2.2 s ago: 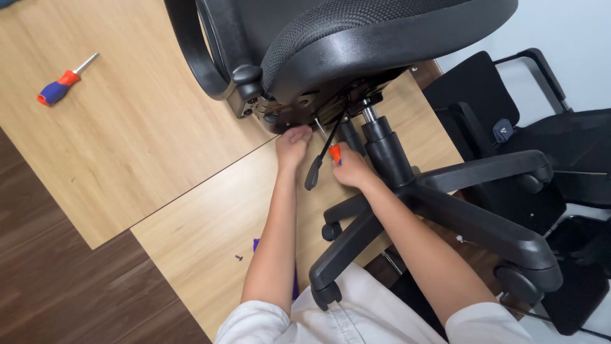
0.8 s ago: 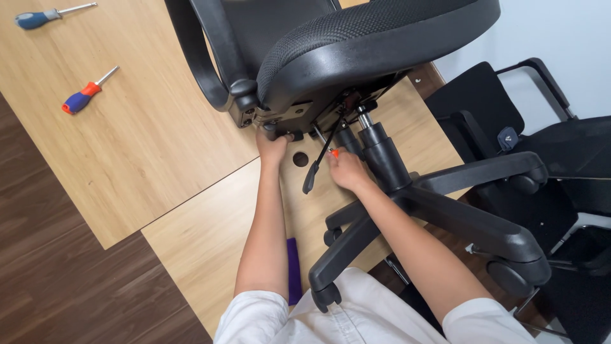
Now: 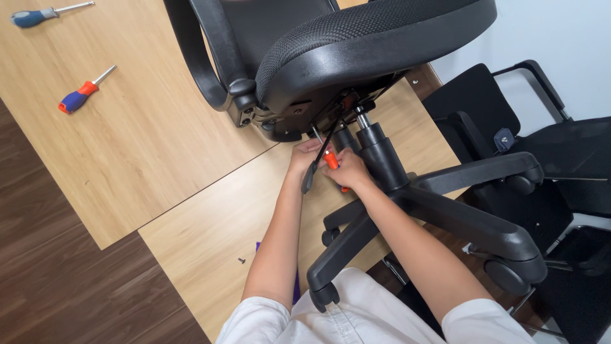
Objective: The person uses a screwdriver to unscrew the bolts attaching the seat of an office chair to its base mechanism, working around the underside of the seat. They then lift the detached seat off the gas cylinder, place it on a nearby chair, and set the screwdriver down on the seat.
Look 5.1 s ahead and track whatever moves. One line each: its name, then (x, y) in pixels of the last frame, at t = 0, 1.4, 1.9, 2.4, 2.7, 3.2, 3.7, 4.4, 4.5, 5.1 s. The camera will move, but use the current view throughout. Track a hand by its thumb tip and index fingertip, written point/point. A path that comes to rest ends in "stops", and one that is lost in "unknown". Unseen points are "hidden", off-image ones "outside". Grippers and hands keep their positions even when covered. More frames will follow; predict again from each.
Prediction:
left hand: (326, 145)/(327, 138) (336, 156)/(332, 148) (335, 158)/(332, 148) (334, 154)/(334, 148) (338, 153)/(326, 153) (335, 154)/(331, 151) (332, 156)/(332, 147) (329, 146)/(329, 143) (330, 151)/(330, 143) (330, 153)/(332, 143)
right hand: (324, 171)/(340, 159) (328, 181)/(339, 170) (330, 182)/(344, 164) (332, 171)/(335, 167) (331, 176)/(335, 169) (326, 183)/(342, 165) (331, 169)/(336, 167) (328, 172)/(331, 168) stops

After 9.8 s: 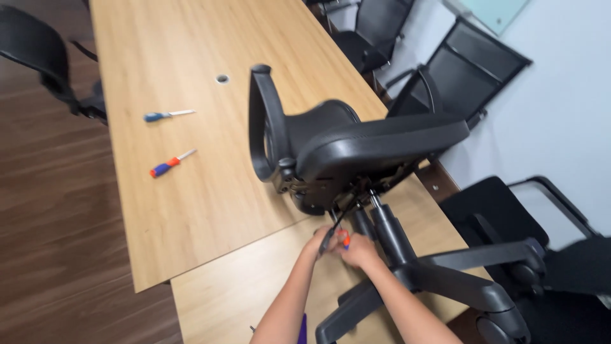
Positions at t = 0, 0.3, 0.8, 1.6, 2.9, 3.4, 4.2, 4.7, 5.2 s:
orange and blue screwdriver: (346, 240) (341, 248) (341, 251) (321, 338) (437, 333) (584, 288) (485, 159) (430, 184) (409, 200)
small dark screw: (253, 328) (253, 328) (253, 328) (253, 328) (368, 271) hidden hidden hidden hidden
left hand: (346, 234)/(346, 230) (340, 240)/(336, 243) (326, 247)/(320, 242) (278, 320)/(275, 312) (371, 284)/(373, 274) (460, 227)/(461, 215) (455, 146)/(455, 142) (419, 168)/(415, 165) (395, 188)/(383, 186)
right hand: (338, 251)/(349, 247) (345, 260)/(345, 252) (349, 268)/(353, 263) outside/(334, 340) outside/(452, 331) (591, 313)/(588, 273) (498, 165)/(484, 155) (439, 190)/(425, 185) (411, 201)/(404, 203)

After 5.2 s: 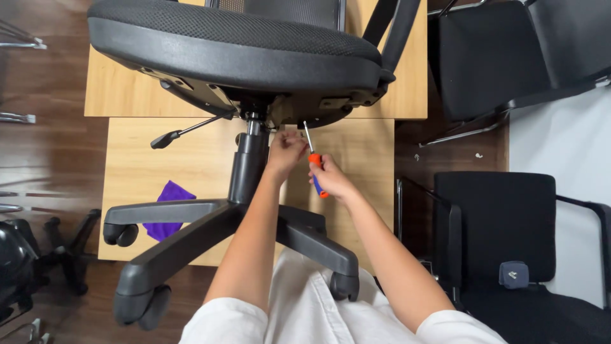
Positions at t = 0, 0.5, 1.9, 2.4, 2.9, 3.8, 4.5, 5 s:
left hand: (303, 141)/(298, 133) (295, 129)/(296, 126) (297, 121)/(300, 123) (297, 123)/(300, 125) (298, 123)/(299, 126) (302, 124)/(302, 123) (305, 135)/(297, 132) (305, 131)/(300, 128)
right hand: (311, 163)/(313, 161) (307, 167)/(306, 167) (300, 160)/(302, 159) (300, 160)/(301, 158) (301, 161)/(303, 160) (303, 160)/(301, 157) (306, 153)/(300, 144) (302, 153)/(297, 148)

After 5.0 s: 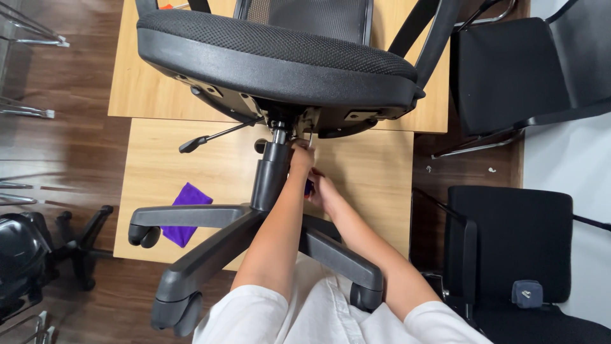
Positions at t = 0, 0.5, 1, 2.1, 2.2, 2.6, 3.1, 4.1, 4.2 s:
left hand: (312, 146)/(306, 143) (314, 145)/(308, 144) (314, 142)/(313, 144) (315, 181)/(313, 181) (312, 185)/(310, 182) (312, 183)/(312, 179) (315, 188)/(315, 182) stops

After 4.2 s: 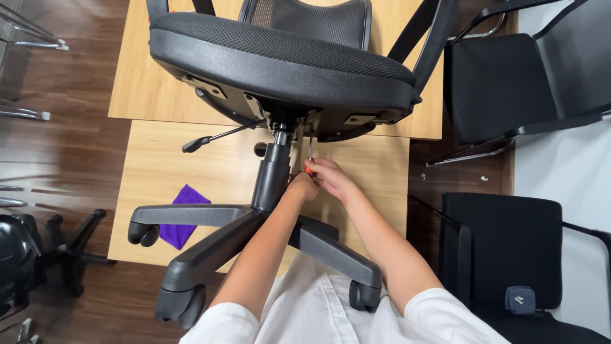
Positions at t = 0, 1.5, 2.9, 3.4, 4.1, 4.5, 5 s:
orange and blue screwdriver: (309, 168) (317, 167) (315, 165) (317, 164) stops
left hand: (315, 189)/(314, 181) (322, 180)/(320, 181) (325, 177)/(322, 176) (318, 188)/(319, 177) (321, 187)/(322, 181) (325, 194)/(323, 188) (326, 190)/(316, 176)
right hand: (307, 162)/(304, 163) (321, 163)/(314, 160) (316, 166)/(318, 156) (312, 168)/(314, 170) (314, 164)/(310, 167) (319, 166)/(315, 165) (316, 165)/(314, 155)

